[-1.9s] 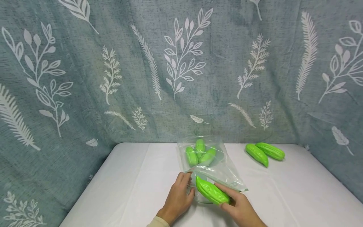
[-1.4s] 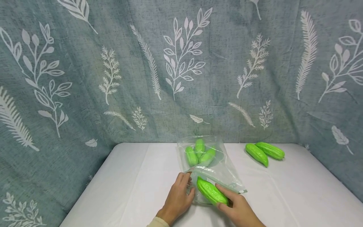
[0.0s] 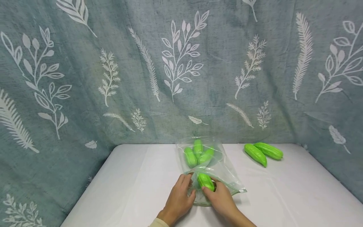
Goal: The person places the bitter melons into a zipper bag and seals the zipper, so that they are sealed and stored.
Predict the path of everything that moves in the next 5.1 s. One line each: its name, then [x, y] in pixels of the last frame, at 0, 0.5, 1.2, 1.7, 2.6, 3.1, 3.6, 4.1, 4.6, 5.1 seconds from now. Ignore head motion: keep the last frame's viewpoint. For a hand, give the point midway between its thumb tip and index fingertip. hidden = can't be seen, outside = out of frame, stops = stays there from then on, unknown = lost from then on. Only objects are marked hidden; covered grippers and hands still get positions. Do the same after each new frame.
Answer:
green bitter melon: [206, 183] [203, 176] [199, 174] [196, 173] [193, 169] [191, 166] stops
right hand: [208, 179] [206, 174] [203, 173] [202, 172] [202, 172] [203, 169] [204, 169] [203, 177] [202, 182] [208, 177]

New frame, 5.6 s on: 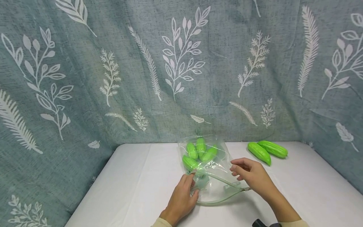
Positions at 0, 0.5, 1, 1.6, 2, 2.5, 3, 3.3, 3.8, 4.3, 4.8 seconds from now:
right hand: [233, 162] [245, 161] [254, 164] [269, 157] [273, 155] [272, 152] [269, 151] [268, 150] [266, 151] stops

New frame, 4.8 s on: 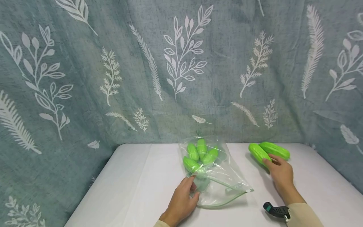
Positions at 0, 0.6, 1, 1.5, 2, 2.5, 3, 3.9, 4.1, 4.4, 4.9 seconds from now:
green bitter melon: [260, 156] [260, 161] [260, 162] [260, 165] [260, 168] [262, 168] [260, 171] [255, 162] [254, 162] [252, 161] [244, 164]
right hand: [268, 155] [267, 160] [267, 159] [267, 161] [267, 162] [269, 162] [266, 165] [260, 156] [259, 155] [258, 154] [250, 159]

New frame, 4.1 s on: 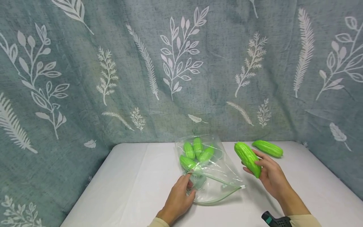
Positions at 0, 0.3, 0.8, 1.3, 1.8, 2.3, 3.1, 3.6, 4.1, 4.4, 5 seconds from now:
green bitter melon: [248, 159] [246, 158] [239, 162] [232, 167] [226, 170] [219, 175] [212, 184] [209, 194] [211, 192] [213, 191] [214, 190]
right hand: [254, 152] [252, 152] [244, 156] [237, 162] [233, 165] [226, 170] [219, 179] [216, 187] [217, 187] stops

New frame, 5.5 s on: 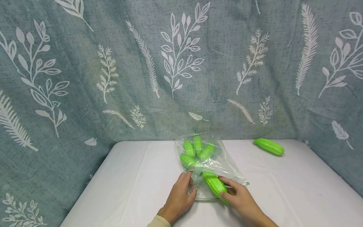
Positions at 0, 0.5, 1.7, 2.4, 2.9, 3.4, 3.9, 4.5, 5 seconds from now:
green bitter melon: [216, 187] [209, 182] [209, 170] [210, 164] [212, 161] stops
right hand: [221, 182] [214, 179] [213, 169] [214, 163] [213, 160] stops

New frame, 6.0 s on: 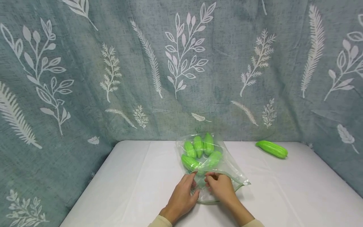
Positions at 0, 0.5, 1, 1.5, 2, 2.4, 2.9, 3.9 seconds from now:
right hand: [209, 173] [206, 179] [210, 168] [229, 159] [237, 159] [243, 160] [251, 160] [259, 162]

